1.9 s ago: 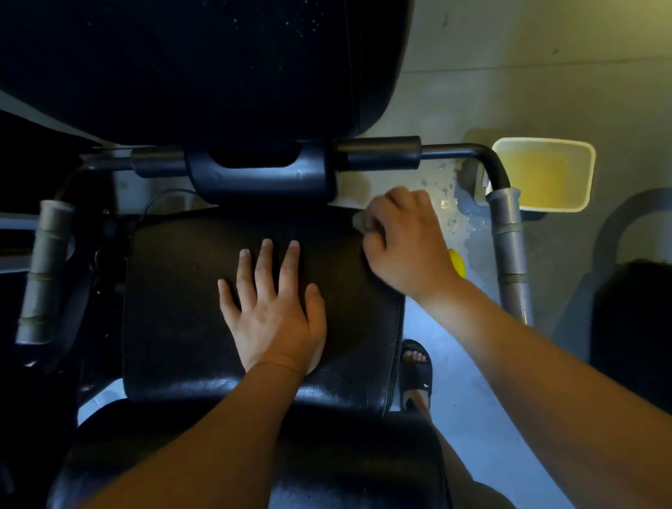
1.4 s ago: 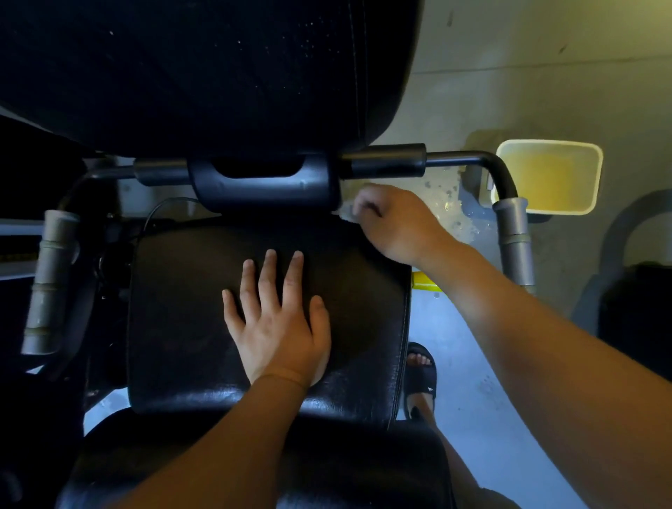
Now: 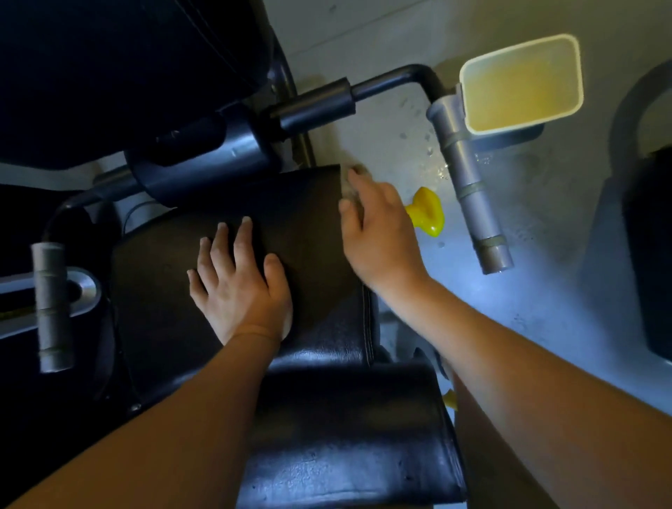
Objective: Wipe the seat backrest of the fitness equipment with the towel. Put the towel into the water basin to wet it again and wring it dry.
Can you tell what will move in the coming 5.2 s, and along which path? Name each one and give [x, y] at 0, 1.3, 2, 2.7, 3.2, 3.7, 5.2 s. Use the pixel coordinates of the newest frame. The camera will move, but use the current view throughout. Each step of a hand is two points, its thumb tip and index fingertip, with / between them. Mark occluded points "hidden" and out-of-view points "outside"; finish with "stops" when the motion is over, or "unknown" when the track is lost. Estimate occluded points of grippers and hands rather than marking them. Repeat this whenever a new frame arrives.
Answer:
small gray towel: [350, 185] [384, 298] [375, 257] [365, 232] [319, 181] [271, 196] hidden
right hand: [349, 202]/[351, 176] [380, 316]/[375, 297] [371, 272]/[368, 273] [365, 247]/[363, 237] [335, 221]/[310, 204] [299, 233]/[263, 211] unknown

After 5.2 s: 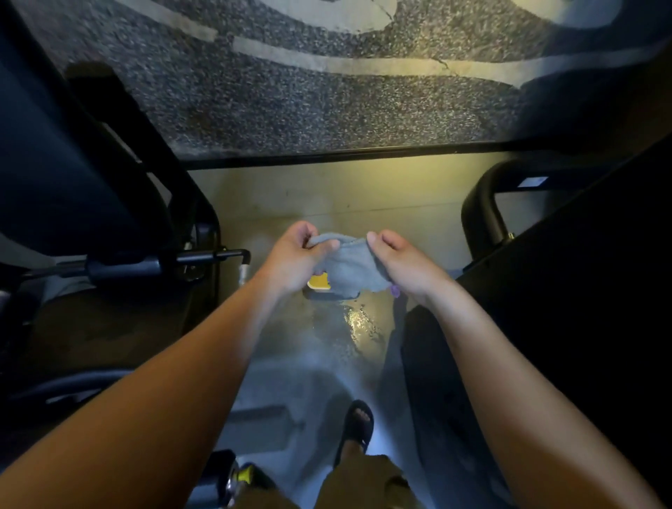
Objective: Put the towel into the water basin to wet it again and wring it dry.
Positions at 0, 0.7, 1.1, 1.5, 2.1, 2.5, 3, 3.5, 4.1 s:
small gray towel: [352, 263] [350, 189] [341, 212] [335, 250] [336, 269] [332, 269] [337, 271] [334, 274] [328, 272]
left hand: [337, 242]/[317, 243] [325, 186]/[328, 179] [320, 215]/[326, 210] [319, 249]/[324, 246] [329, 273]/[330, 268] [328, 266]/[331, 269] [335, 271]/[336, 274] [333, 273]/[336, 274] [331, 265]/[337, 266]
right hand: [366, 232]/[371, 254] [379, 192]/[375, 183] [360, 212]/[357, 208] [352, 246]/[347, 244] [340, 273]/[341, 270] [334, 265]/[335, 271] [341, 267]/[343, 270] [335, 264]/[337, 270] [328, 269]/[328, 271]

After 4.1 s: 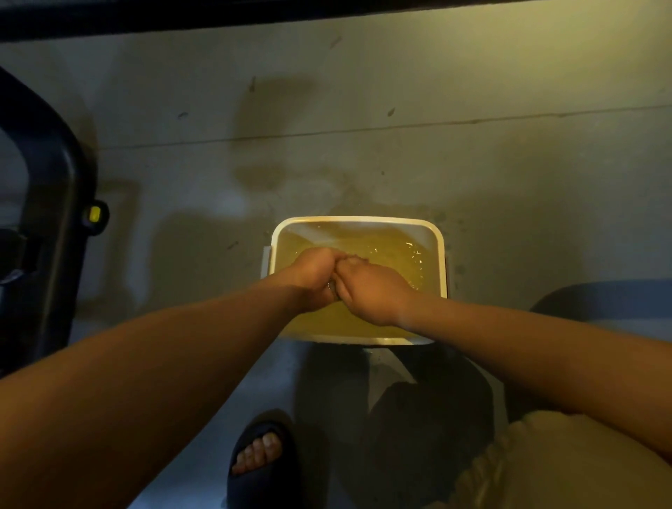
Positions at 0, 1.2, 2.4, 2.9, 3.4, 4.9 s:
small gray towel: [334, 282] [347, 282] [334, 268] [335, 273] [350, 278] [356, 264]
left hand: [344, 262]/[361, 264] [348, 270]/[353, 278] [328, 221]/[358, 256] [338, 220]/[369, 266] [355, 290]/[355, 296] [351, 282]/[350, 283]
right hand: [334, 276]/[334, 277] [350, 276]/[352, 286] [351, 263]/[341, 259] [333, 261]/[347, 269] [365, 272]/[359, 268] [359, 264]/[365, 259]

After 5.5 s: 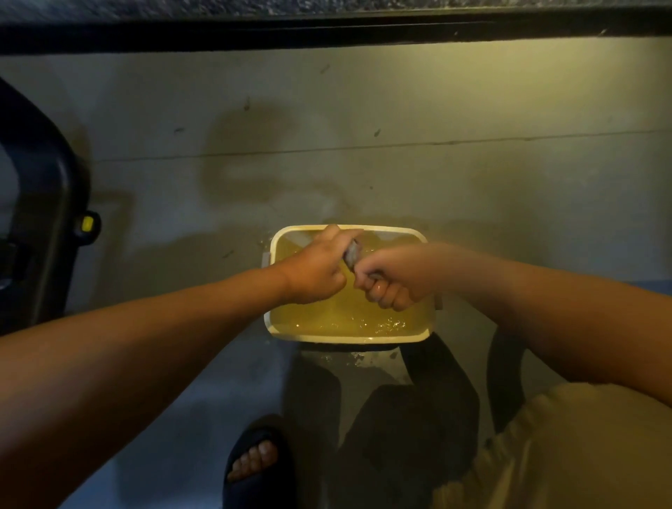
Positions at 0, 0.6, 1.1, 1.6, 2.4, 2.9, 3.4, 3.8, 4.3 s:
small gray towel: [352, 256] [343, 279] [347, 279] [348, 283] [349, 267] [359, 258] [342, 271] [358, 279] [351, 265]
left hand: [342, 270]/[361, 230] [332, 298]/[326, 302] [353, 294]/[326, 300] [335, 280]/[334, 268] [340, 272]/[331, 277] [376, 285]/[358, 282] [333, 266]/[330, 243] [345, 274]/[341, 263] [334, 276]/[332, 282]
right hand: [359, 288]/[377, 278] [345, 279]/[359, 285] [351, 289]/[355, 275] [344, 282]/[337, 298] [351, 274]/[363, 282] [356, 251]/[366, 248] [329, 261]/[326, 278] [341, 279]/[332, 301] [354, 271]/[367, 277]

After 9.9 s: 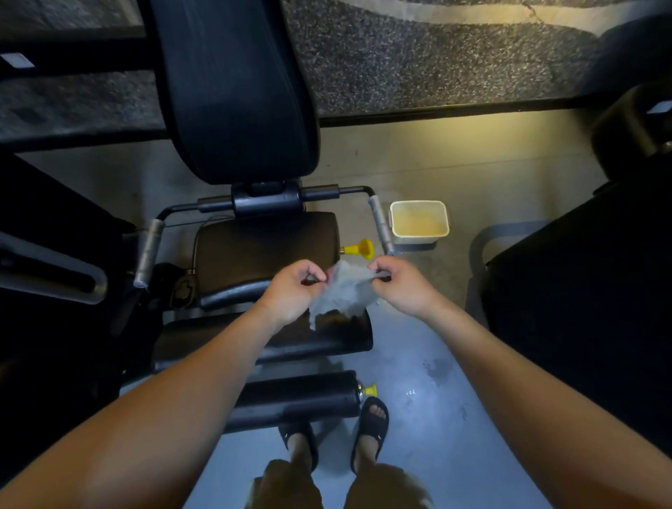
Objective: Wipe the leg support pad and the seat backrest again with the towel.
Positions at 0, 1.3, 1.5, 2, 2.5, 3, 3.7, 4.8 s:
small gray towel: [344, 290] [331, 305] [336, 308] [331, 321] [330, 311] [335, 308] [335, 309] [330, 315]
left hand: [326, 286]/[326, 284] [315, 318]/[321, 310] [312, 317]/[321, 316] [321, 313]/[324, 315] [312, 308]/[311, 303] stops
right hand: [374, 283]/[369, 283] [345, 319]/[345, 307] [353, 325]/[351, 323] [338, 323]/[339, 311] [337, 300]/[344, 303] [339, 295]/[344, 305] [342, 306]/[344, 296] [338, 325]/[344, 304]

